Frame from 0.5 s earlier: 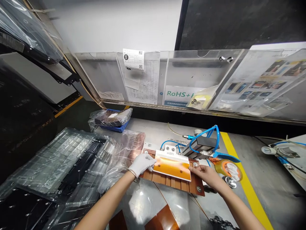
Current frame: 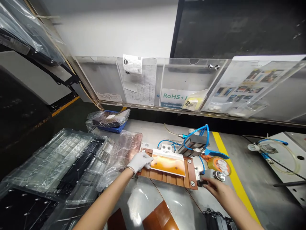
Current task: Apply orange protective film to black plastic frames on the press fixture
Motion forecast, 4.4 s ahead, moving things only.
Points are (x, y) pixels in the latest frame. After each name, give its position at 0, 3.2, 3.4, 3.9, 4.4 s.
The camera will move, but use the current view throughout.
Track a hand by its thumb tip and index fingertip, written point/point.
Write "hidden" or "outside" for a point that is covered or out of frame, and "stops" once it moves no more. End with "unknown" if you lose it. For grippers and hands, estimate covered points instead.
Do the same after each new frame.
black plastic frame: hidden (169, 165) (170, 166) (169, 164) (167, 190)
left hand: (154, 158)/(151, 162) (170, 183)/(170, 177) (176, 183)/(175, 163) (151, 166)/(145, 155) unknown
right hand: (204, 185)/(202, 179) (229, 221)/(220, 209) (202, 189)/(200, 177) (197, 185)/(195, 177) (193, 200)/(191, 194)

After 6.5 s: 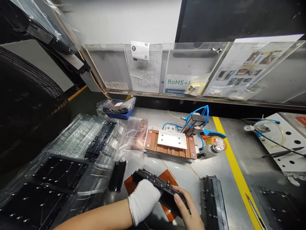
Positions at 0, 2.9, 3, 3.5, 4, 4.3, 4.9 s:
black plastic frame: (160, 190) (209, 194) stops
orange protective film: (131, 187) (164, 164) (160, 167) (155, 173) (163, 177) (173, 180) (163, 176)
left hand: (157, 192)/(160, 191) (160, 186)/(167, 176) (156, 178)/(162, 175) (160, 181)/(164, 183) (166, 185)/(165, 189) (160, 178)/(161, 182) (158, 191)/(161, 184)

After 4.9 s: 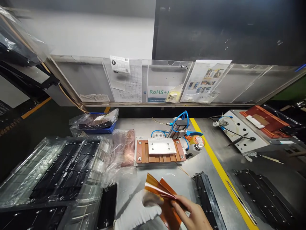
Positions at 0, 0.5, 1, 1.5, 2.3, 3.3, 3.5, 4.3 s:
orange protective film: (160, 188) (166, 191) (163, 191) (160, 188) (163, 195) (174, 202) (178, 180) (183, 189)
clear film backing sheet: (154, 195) (156, 203) (157, 198) (157, 199) (155, 198) (164, 210) hidden hidden
left hand: (162, 209)/(162, 200) (156, 188)/(159, 193) (172, 201)/(160, 192) (165, 193)/(158, 191) (161, 210)/(159, 203) outside unknown
right hand: (172, 203)/(167, 200) (171, 201)/(170, 192) (172, 199)/(176, 204) (172, 200)/(170, 199) (175, 210)/(174, 213) (188, 192)/(185, 195) (195, 187)/(193, 191) (185, 199)/(183, 192)

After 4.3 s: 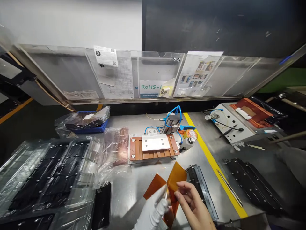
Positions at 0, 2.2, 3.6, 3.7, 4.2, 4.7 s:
orange protective film: (176, 184) outside (171, 190) (171, 189) (162, 169) (157, 146)
left hand: (165, 196)/(170, 187) outside (151, 186)/(156, 189) (151, 185)/(154, 189) (146, 167)/(146, 170) unknown

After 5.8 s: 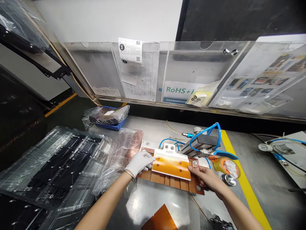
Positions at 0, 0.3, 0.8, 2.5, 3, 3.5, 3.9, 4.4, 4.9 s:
orange protective film: (171, 165) (171, 168) (171, 168) (180, 183) (180, 183) hidden hidden hidden hidden
black plastic frame: hidden hidden hidden (175, 208) (173, 179) (173, 168) (172, 167) (171, 166) (173, 214)
valve lever with black knob: hidden hidden (207, 189) (212, 196) (212, 196) (212, 196) (212, 195) (212, 197) (213, 198)
left hand: (154, 158)/(151, 160) (154, 159)/(152, 160) (155, 159)/(151, 160) (177, 220)/(170, 208) (171, 195)/(170, 191) (171, 186)/(173, 178) (177, 187)/(174, 164) (154, 164)/(152, 161) (141, 205)/(141, 193)
right hand: (188, 167)/(196, 175) (189, 168)/(194, 175) (212, 192)/(209, 186) unknown

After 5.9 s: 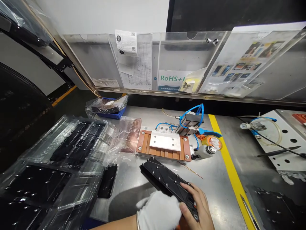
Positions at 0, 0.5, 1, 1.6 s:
black plastic frame: (170, 185) (174, 189) (169, 192) (167, 195)
left hand: (184, 213)/(185, 217) (151, 185)/(160, 177) (155, 188)/(155, 184) (158, 203)/(159, 193)

